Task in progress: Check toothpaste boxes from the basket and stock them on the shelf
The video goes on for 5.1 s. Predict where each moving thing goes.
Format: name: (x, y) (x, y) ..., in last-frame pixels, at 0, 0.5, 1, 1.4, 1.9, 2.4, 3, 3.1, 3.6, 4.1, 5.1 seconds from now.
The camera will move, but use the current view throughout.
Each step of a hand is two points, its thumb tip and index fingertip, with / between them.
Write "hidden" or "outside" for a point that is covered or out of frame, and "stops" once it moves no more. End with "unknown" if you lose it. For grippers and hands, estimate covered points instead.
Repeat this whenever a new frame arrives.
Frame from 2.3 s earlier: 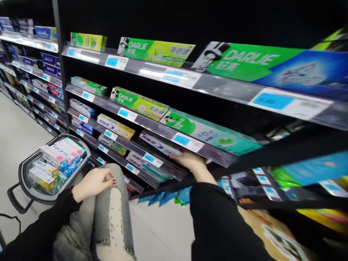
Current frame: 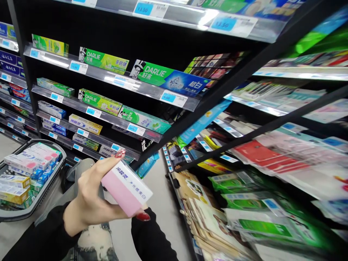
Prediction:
white and pink toothpaste box: (126, 187) (122, 183) (113, 167) (115, 155) (137, 180) (135, 179) (121, 174) (120, 174) (113, 172) (123, 163) (118, 160)
left hand: (144, 212)/(122, 156) (142, 208)/(121, 153) (127, 179)/(107, 152) (100, 155)/(88, 137) (89, 182)/(84, 150) (86, 180)/(82, 149) (90, 160)/(89, 143) (91, 161)/(91, 146) (90, 161)/(90, 146) (90, 162)/(86, 142) (86, 143)/(84, 147)

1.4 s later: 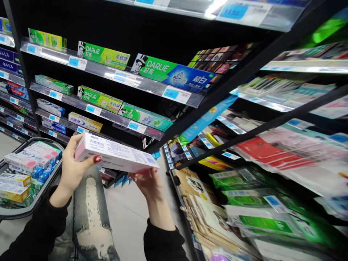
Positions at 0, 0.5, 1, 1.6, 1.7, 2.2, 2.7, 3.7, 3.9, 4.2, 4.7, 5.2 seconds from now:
white and pink toothpaste box: (115, 154) (138, 180) (136, 179) (122, 173) (120, 173) (113, 171) (124, 162) (118, 159) (116, 158) stops
left hand: (99, 154)/(87, 136) (87, 183)/(82, 149) (85, 181)/(80, 148) (89, 159)/(88, 142) (91, 160)/(91, 144) (90, 160)/(89, 144) (89, 161)/(85, 141) (85, 141)/(83, 146) (83, 138)/(81, 147) (83, 138)/(80, 149) (83, 139)/(81, 147) (85, 138)/(83, 139)
right hand: (152, 166)/(136, 165) (178, 197)/(178, 173) (177, 198)/(175, 170) (147, 198)/(159, 170) (138, 194)/(149, 170) (129, 188)/(134, 167) (150, 174)/(158, 157) (153, 172)/(145, 162) (151, 170)/(144, 163) (154, 169)/(145, 161) (157, 166)/(148, 163) (155, 164)/(146, 162)

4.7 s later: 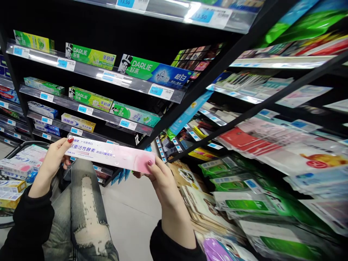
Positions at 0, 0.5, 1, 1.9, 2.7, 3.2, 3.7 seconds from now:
white and pink toothpaste box: (110, 154) (110, 153) (112, 154) (115, 156) (112, 157) (96, 158) (94, 155)
left hand: (75, 139)/(74, 147) (76, 138)/(76, 139) (76, 140)/(77, 135) (79, 146)/(76, 146) (79, 142)/(75, 152) (67, 141)/(65, 148) (63, 137)/(63, 140)
right hand: (145, 159)/(139, 158) (144, 158)/(137, 157) (146, 160)/(138, 152) (157, 167)/(146, 164) (148, 159)/(147, 181) (126, 166)/(125, 183) (126, 168)/(119, 164)

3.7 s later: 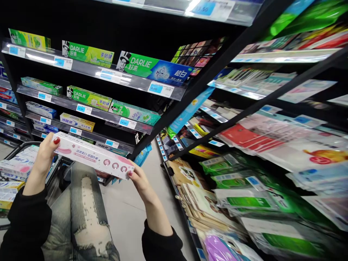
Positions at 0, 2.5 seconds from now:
white and pink toothpaste box: (92, 156) (8, 179)
left hand: (60, 138)/(61, 141) (16, 173)/outside
right hand: (126, 169)/(118, 164) (113, 165)/(113, 166)

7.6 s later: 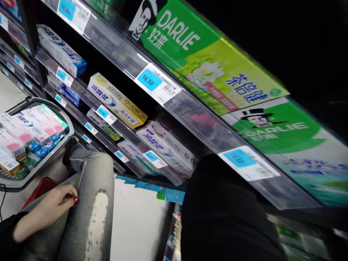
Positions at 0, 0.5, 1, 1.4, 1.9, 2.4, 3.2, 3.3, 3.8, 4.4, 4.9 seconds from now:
white and pink toothpaste box: (164, 151) (166, 149) (166, 145) (218, 241) hidden hidden hidden hidden hidden hidden hidden
left hand: (74, 198)/(77, 200) (72, 203)/(75, 202) (68, 219)/(74, 210) (82, 221)/(88, 193) unknown

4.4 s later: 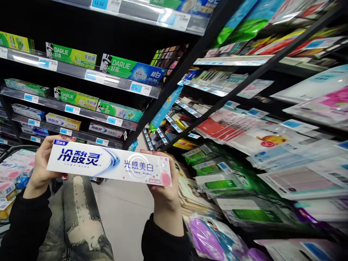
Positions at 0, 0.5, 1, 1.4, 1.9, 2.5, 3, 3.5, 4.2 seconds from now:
white and pink toothpaste box: (109, 163) (113, 156) (116, 154) (112, 166) (112, 169) (110, 158) (118, 161) (93, 170) (111, 156)
left hand: (68, 172)/(62, 139) (76, 149)/(74, 134) (83, 156)/(79, 137) (103, 175)/(102, 156) (110, 176)/(105, 158) (85, 163)/(85, 146) (79, 157)/(74, 139) (80, 153)/(79, 143) (78, 160)/(71, 140)
right hand: (150, 186)/(153, 155) (157, 164)/(147, 145) (151, 166)/(148, 146) (130, 156)/(124, 150) (116, 158)/(111, 159) (139, 159)/(135, 149) (146, 178)/(158, 151) (95, 187)/(106, 166) (141, 169)/(146, 148)

